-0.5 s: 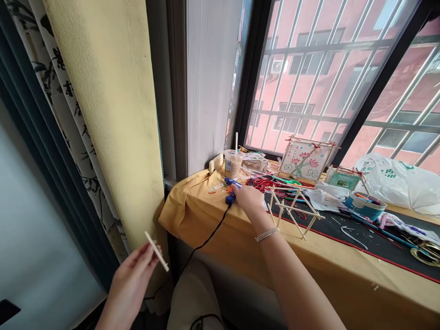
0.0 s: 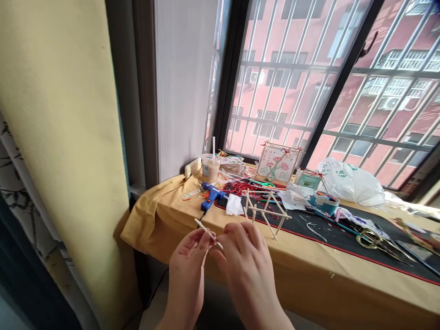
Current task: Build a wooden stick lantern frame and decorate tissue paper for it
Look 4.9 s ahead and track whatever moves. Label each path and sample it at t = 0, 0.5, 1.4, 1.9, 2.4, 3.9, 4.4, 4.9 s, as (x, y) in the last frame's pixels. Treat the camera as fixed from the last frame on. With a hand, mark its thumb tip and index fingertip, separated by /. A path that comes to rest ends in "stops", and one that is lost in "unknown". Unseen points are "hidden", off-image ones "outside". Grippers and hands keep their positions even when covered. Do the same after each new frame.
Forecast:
short wooden stick: (208, 233) (257, 244) (263, 231) (264, 230) (265, 230) (270, 232) stops
left hand: (210, 233)/(207, 231) (261, 254)/(260, 252) (254, 219)/(260, 221) (254, 221)/(261, 220) (256, 223)/(259, 227) (253, 222)/(254, 227) (251, 221)/(256, 226) (253, 227)/(253, 226)
right hand: (220, 242)/(219, 246) (276, 250)/(270, 249) (278, 234)/(270, 232) (279, 232)/(270, 233) (278, 231)/(270, 233) (290, 237)/(289, 240) (289, 237)/(287, 240) (287, 236)/(285, 239)

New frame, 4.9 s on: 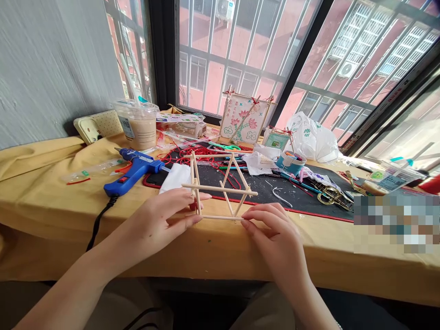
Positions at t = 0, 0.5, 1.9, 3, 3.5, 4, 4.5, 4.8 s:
left hand: (197, 215)/(198, 214) (197, 216)/(201, 210) (196, 214)/(203, 213) (194, 219)/(209, 211) (195, 217)/(208, 215) (195, 215)/(214, 206) (195, 216)/(210, 211) (196, 216)/(212, 211)
right hand: (246, 218)/(243, 223) (245, 215)/(242, 221) (249, 215)/(244, 220) (247, 212)/(242, 206) (239, 207)/(232, 209) (241, 208)/(233, 209) (240, 213)/(231, 208) (239, 212)/(230, 208)

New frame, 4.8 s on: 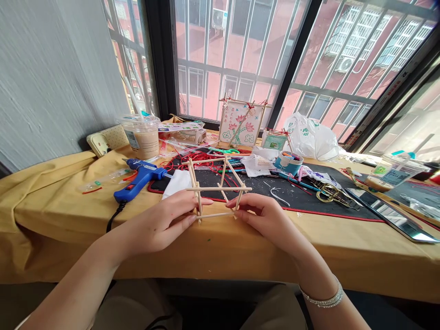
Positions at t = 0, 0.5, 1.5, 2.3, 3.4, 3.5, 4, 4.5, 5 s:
short wooden stick: (217, 214) (218, 214) (215, 215) (207, 210) hidden hidden hidden hidden hidden
left hand: (196, 217)/(211, 212) (196, 218)/(213, 207) (197, 208)/(195, 214) (202, 172)/(204, 171) (203, 221)/(204, 214) (201, 223)/(205, 216) (199, 222)/(202, 215) (203, 225)/(199, 213) (139, 232)/(145, 220)
right hand: (236, 212)/(228, 209) (239, 212)/(227, 208) (240, 203)/(230, 203) (239, 192)/(232, 186) (229, 201)/(221, 195) (230, 200)/(220, 195) (229, 201)/(220, 197) (224, 209)/(221, 200) (289, 228)/(285, 217)

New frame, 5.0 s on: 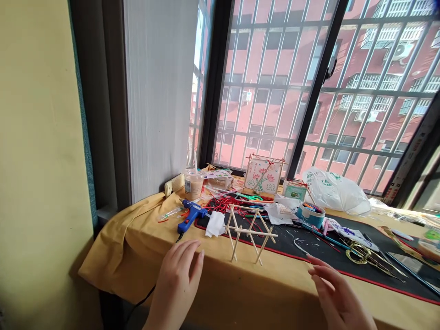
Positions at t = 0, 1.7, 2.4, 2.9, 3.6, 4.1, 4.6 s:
long wooden stick: hidden (249, 198) (251, 188) (260, 185) (260, 170) (258, 222) outside
left hand: (200, 253)/(203, 245) (244, 193)/(243, 190) (250, 189)/(246, 189) (251, 182)/(248, 187) (237, 165)/(233, 166) (214, 229)/(225, 230) (188, 328)/outside
right hand: (315, 278)/(311, 268) (260, 197)/(259, 195) (257, 192)/(255, 192) (273, 189)/(274, 191) (286, 190)/(288, 185) (291, 212)/(280, 196) outside

